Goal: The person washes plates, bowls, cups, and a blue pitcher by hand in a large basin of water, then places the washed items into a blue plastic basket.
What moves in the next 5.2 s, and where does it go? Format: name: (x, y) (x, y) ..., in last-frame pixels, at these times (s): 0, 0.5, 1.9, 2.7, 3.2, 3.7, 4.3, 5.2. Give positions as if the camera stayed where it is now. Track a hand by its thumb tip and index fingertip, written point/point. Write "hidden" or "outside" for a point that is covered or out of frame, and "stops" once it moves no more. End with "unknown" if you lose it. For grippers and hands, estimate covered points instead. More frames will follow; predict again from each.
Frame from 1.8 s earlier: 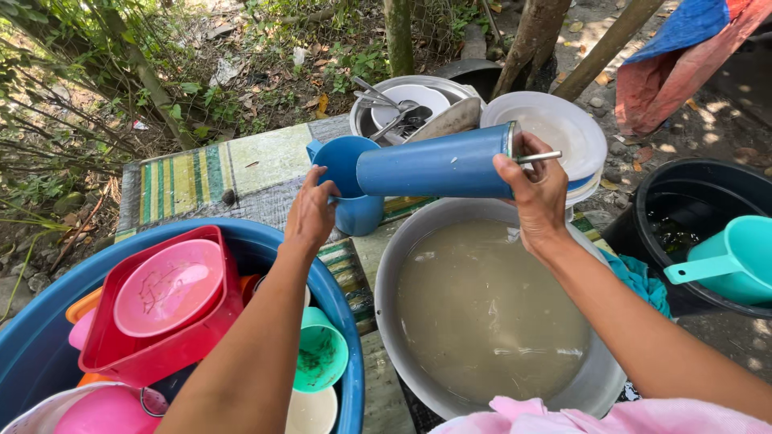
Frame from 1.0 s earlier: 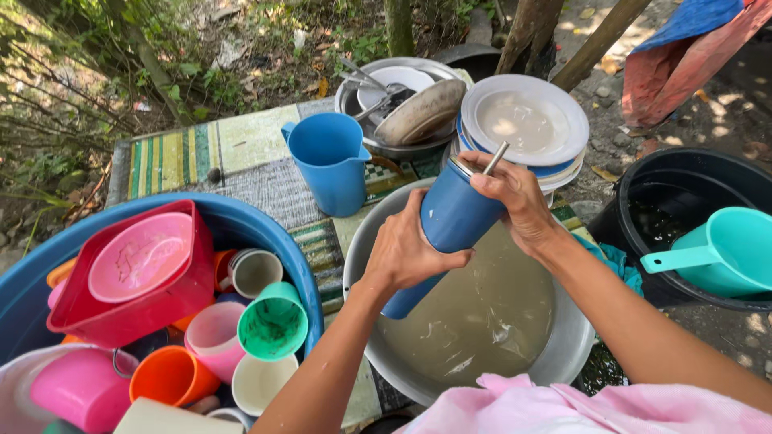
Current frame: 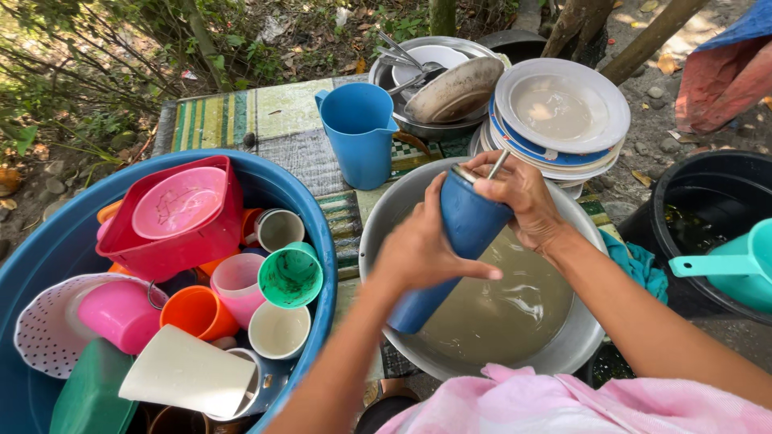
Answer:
blue steel tumbler: (449, 247) (427, 263) (407, 277) (402, 257) (418, 218) (415, 213) (427, 240) (444, 265)
black lid with metal straw: (482, 182) (472, 187) (524, 165) (610, 198) (576, 213) (545, 224) (563, 205) (459, 183)
left hand: (490, 276)/(434, 174) (448, 252)/(456, 205) (428, 284)/(440, 220) (420, 280)/(416, 194) (423, 260)/(412, 174) (429, 259)/(408, 177) (444, 272)/(426, 196) (448, 279)/(446, 225)
right hand: (486, 185)/(472, 161) (495, 206)/(445, 151) (546, 157)/(506, 153) (639, 182)/(617, 184) (594, 196)/(577, 200) (560, 207)/(551, 210) (595, 193)/(550, 197) (479, 189)/(454, 196)

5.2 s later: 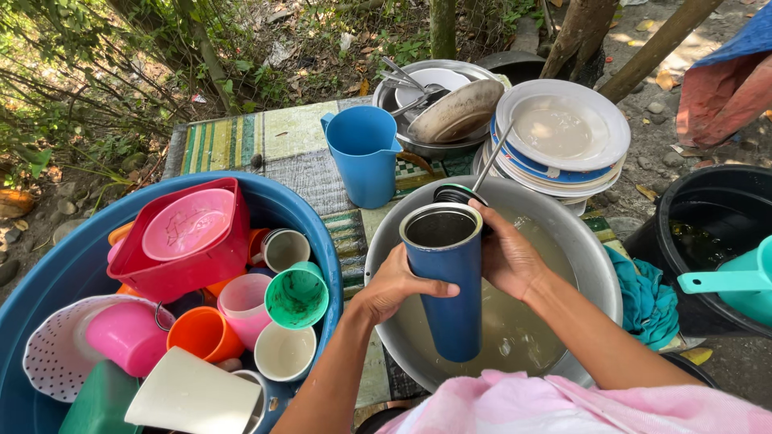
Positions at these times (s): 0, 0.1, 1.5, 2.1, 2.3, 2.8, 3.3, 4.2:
blue steel tumbler: (448, 280) (448, 279) (450, 291) (453, 268) (454, 272) (465, 267) (463, 250) (368, 278)
black lid with metal straw: (461, 198) (460, 196) (513, 291) (510, 295) (506, 297) (540, 274) (543, 271) (469, 226)
left hand: (452, 294)/(449, 239) (454, 292)/(452, 240) (472, 260)/(435, 232) (451, 256)/(415, 260) (481, 279)/(423, 268) (436, 249)/(495, 259) (431, 234)/(500, 235) (331, 259)/(402, 265)
right hand: (481, 204)/(456, 210) (481, 202)/(457, 209) (500, 292)/(510, 271) (494, 301)/(519, 267) (492, 303)/(504, 277) (535, 259)/(530, 265) (541, 258)/(534, 263) (457, 213)/(461, 211)

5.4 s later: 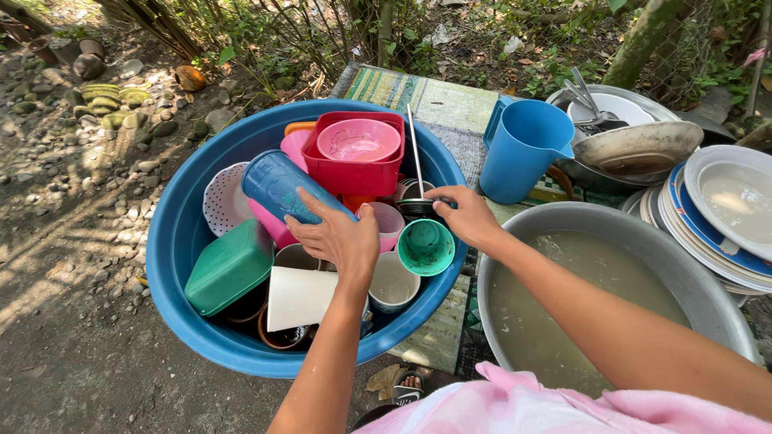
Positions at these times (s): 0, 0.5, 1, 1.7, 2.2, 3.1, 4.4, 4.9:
blue plastic pitcher: (523, 151) (523, 151) (536, 167) (546, 203) (587, 277) (575, 287) (590, 285) (588, 289)
left hand: (365, 205)/(290, 191) (458, 172)/(460, 163) (501, 183)/(490, 173) (523, 225)/(497, 191) (590, 331)/(554, 268) (571, 341)/(549, 301) (625, 288)/(546, 272) (579, 292)/(569, 296)
right hand: (436, 205)/(428, 195) (545, 180)/(551, 143) (537, 213)/(521, 198) (595, 278)/(575, 244) (605, 342)/(601, 316) (556, 322)/(557, 301) (580, 321)/(565, 301) (585, 326)/(570, 313)

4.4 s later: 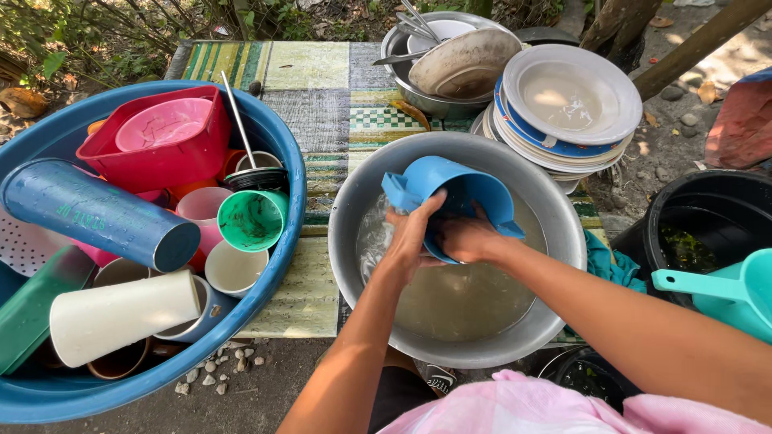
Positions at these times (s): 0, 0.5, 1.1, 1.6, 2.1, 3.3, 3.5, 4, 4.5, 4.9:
blue plastic pitcher: (449, 205) (450, 212) (427, 212) (426, 202) (439, 204) (435, 227) (438, 225) (428, 215) (437, 204) (440, 217)
left hand: (442, 198)/(396, 206) (418, 215)/(423, 221) (422, 254)/(438, 253) (376, 234)/(423, 267) (381, 193)/(399, 244) (431, 202)/(405, 233) (404, 203)/(430, 224) (365, 191)/(407, 198) (375, 195)/(431, 223) (384, 190)/(427, 215)
right hand: (442, 241)/(431, 227) (447, 245)/(437, 237) (403, 266)/(406, 236) (446, 256)/(433, 224) (478, 250)/(434, 247) (456, 288)/(437, 276) (446, 258)/(427, 242) (392, 240)/(389, 232) (414, 235)/(405, 218) (427, 244)/(423, 224)

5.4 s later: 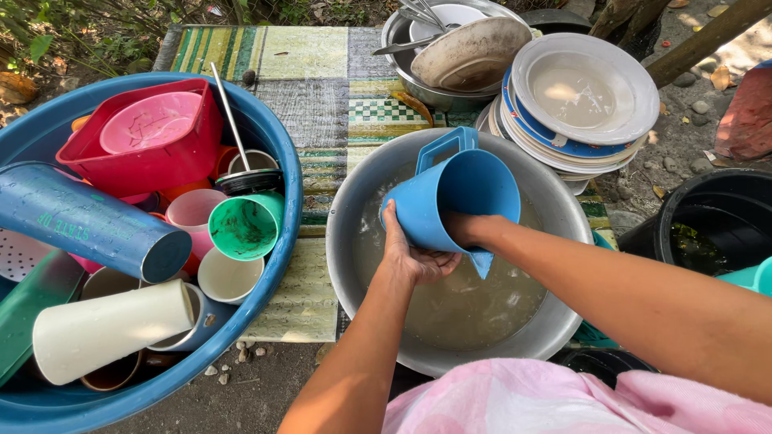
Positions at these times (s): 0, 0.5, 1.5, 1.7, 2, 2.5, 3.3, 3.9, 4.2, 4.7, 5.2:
blue plastic pitcher: (450, 205) (469, 221) (451, 220) (446, 218) (454, 223) (446, 215) (432, 190) (424, 177) (406, 149) (384, 126) (335, 113)
left hand: (386, 198)/(444, 232) (411, 194)/(445, 215) (383, 217)/(437, 224) (379, 219)/(433, 224) (385, 215)/(438, 225) (377, 220)/(428, 224) (420, 252)/(375, 199) (421, 205)/(374, 201) (386, 167)/(391, 191) (341, 153)/(371, 172) (346, 166)/(367, 157)
right hand: (433, 236)/(431, 218) (445, 257)/(440, 234) (443, 258)/(437, 253) (441, 243)/(442, 241) (441, 268)/(435, 256) (450, 252)/(469, 268) (499, 256)/(514, 191) (449, 196)/(466, 145) (445, 144)/(454, 128) (430, 135)/(435, 110) (524, 282)/(513, 261)

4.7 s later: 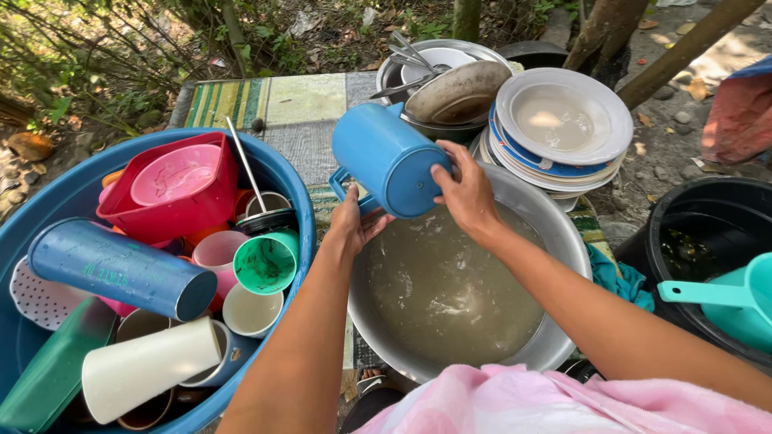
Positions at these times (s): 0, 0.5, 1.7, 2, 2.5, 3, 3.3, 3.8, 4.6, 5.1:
blue plastic pitcher: (391, 159) (345, 149) (371, 259) (359, 268) (321, 220) (291, 241) (248, 278) (194, 259) (66, 286) (68, 320)
large metal wash basin: (464, 275) (464, 275) (460, 276) (453, 281) (443, 264) (454, 296) (465, 326) (463, 335) (451, 321) (432, 364)
left hand: (351, 185)/(379, 201) (357, 197)/(377, 187) (338, 307)/(361, 309) (307, 317)/(337, 311) (293, 285)/(329, 267) (280, 310)/(304, 293) (264, 341)/(274, 333) (216, 324)/(232, 305) (87, 340)/(141, 302) (25, 385)/(90, 361)
right hand: (435, 166)/(438, 143) (534, 297)/(521, 278) (536, 376)/(507, 356) (514, 368)/(476, 345) (519, 294)/(462, 284) (523, 325)/(478, 307) (540, 387)/(494, 362) (532, 425)/(494, 400) (485, 403)/(476, 379) (256, 428)/(206, 396)

